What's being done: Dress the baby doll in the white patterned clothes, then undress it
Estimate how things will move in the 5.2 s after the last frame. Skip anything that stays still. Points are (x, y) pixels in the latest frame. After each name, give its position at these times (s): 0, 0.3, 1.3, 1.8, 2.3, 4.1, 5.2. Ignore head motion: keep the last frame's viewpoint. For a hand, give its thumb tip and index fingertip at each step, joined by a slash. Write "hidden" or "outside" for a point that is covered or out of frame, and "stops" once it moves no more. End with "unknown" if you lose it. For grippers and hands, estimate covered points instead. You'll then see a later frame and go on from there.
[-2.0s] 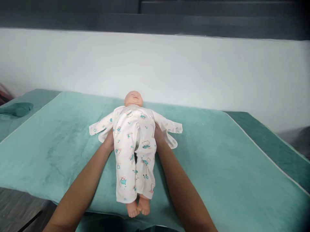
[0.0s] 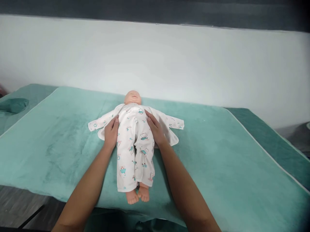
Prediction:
baby doll: (134, 132) (133, 135) (134, 140) stops
white patterned baby shirt: (134, 108) (134, 108) (134, 108) (134, 108) (134, 108) (135, 121) (135, 121)
white patterned baby pants: (135, 146) (134, 150) (141, 171) (135, 184) (134, 179) (142, 191) (142, 191)
left hand: (118, 120)/(119, 116) (118, 126)/(117, 120) (138, 194)/(142, 189) (132, 217)/(137, 219) (126, 196)/(124, 184) (119, 145)/(122, 142) (112, 144)/(115, 147)
right hand: (148, 118)/(145, 111) (143, 137)/(146, 122) (152, 202)/(145, 202) (159, 212)/(157, 214) (139, 211)/(129, 203) (146, 149)/(140, 144) (145, 149)/(143, 147)

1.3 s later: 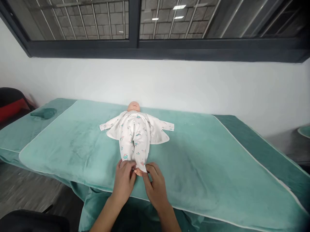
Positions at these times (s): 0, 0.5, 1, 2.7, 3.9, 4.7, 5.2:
white patterned baby pants: (134, 140) (131, 147) (131, 145) (135, 149) stops
left hand: (135, 170)/(139, 167) (131, 183)/(134, 183) (127, 174)/(126, 165) (124, 142)/(126, 140) (118, 140)/(121, 143) (110, 134)/(112, 134) (111, 134)/(110, 131)
right hand: (144, 171)/(139, 172) (150, 182)/(148, 184) (135, 179)/(129, 172) (144, 145)/(139, 141) (143, 145)/(142, 144) (164, 137)/(168, 135) (147, 121)/(147, 117)

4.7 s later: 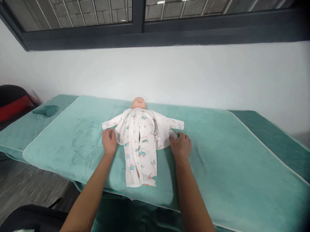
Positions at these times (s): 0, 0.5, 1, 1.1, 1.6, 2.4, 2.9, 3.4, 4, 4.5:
left hand: (113, 133)/(115, 132) (114, 132)/(113, 129) (116, 131)/(112, 129) (115, 132)/(109, 130) (116, 140)/(114, 137) (115, 141)/(113, 138) (115, 131)/(112, 128) (135, 142)/(142, 140) (128, 131)/(130, 132) (138, 108)/(140, 110)
right hand: (173, 136)/(177, 133) (154, 120)/(153, 114) (154, 121)/(153, 122) (151, 122)/(149, 122) (144, 126)/(142, 120) (145, 126)/(142, 121) (144, 126)/(142, 121) (148, 124)/(145, 120) (149, 123)/(146, 119) (149, 114)/(148, 114)

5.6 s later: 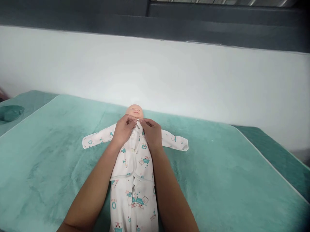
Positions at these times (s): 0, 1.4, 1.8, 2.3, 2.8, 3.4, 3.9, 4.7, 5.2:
left hand: (136, 120)/(136, 122) (137, 125)/(137, 117) (135, 124)/(137, 118) (133, 120)/(137, 117) (131, 120)/(136, 118) (129, 128)/(132, 130) (132, 135)/(132, 137) (135, 134)/(135, 134) (132, 135)/(137, 135)
right hand: (141, 120)/(139, 121) (138, 124)/(138, 118) (139, 124)/(139, 118) (142, 120)/(139, 119) (142, 119)/(139, 119) (132, 139)/(140, 143) (140, 134)/(141, 139) (137, 137)/(138, 141) (136, 141)/(137, 140)

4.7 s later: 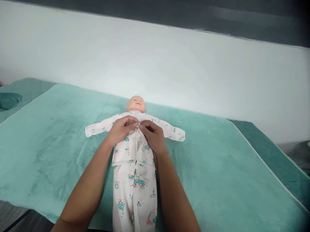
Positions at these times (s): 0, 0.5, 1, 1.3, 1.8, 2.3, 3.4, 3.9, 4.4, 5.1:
left hand: (138, 123)/(139, 123) (136, 124)/(140, 124) (140, 127)/(140, 124) (137, 126)/(138, 124) (137, 125)/(138, 123) (137, 129)/(139, 128) (136, 127)/(136, 129) (135, 127)/(137, 129) (135, 128)/(136, 128) (135, 128)/(136, 125)

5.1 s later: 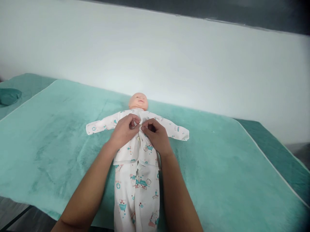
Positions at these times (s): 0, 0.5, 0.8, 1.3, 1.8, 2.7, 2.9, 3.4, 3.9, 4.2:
white patterned baby shirt: (138, 137) (137, 138) (137, 137) (138, 138) (138, 138) (138, 137) (138, 137) (137, 138) (137, 140) (141, 143)
left hand: (138, 127)/(139, 123) (138, 126)/(139, 124) (138, 126)/(139, 124) (137, 127)/(139, 124) (137, 128)/(138, 125) (139, 124)/(137, 126) (139, 124)/(136, 128) (137, 125)/(135, 131) (136, 143)/(135, 145) (140, 146)/(139, 146)
right hand: (143, 127)/(144, 127) (143, 128)/(144, 126) (144, 127)/(145, 126) (143, 127)/(144, 126) (143, 128)/(144, 126) (142, 128)/(142, 128) (143, 127)/(143, 126) (144, 130)/(145, 130) (140, 148)/(144, 152) (149, 144)/(148, 146)

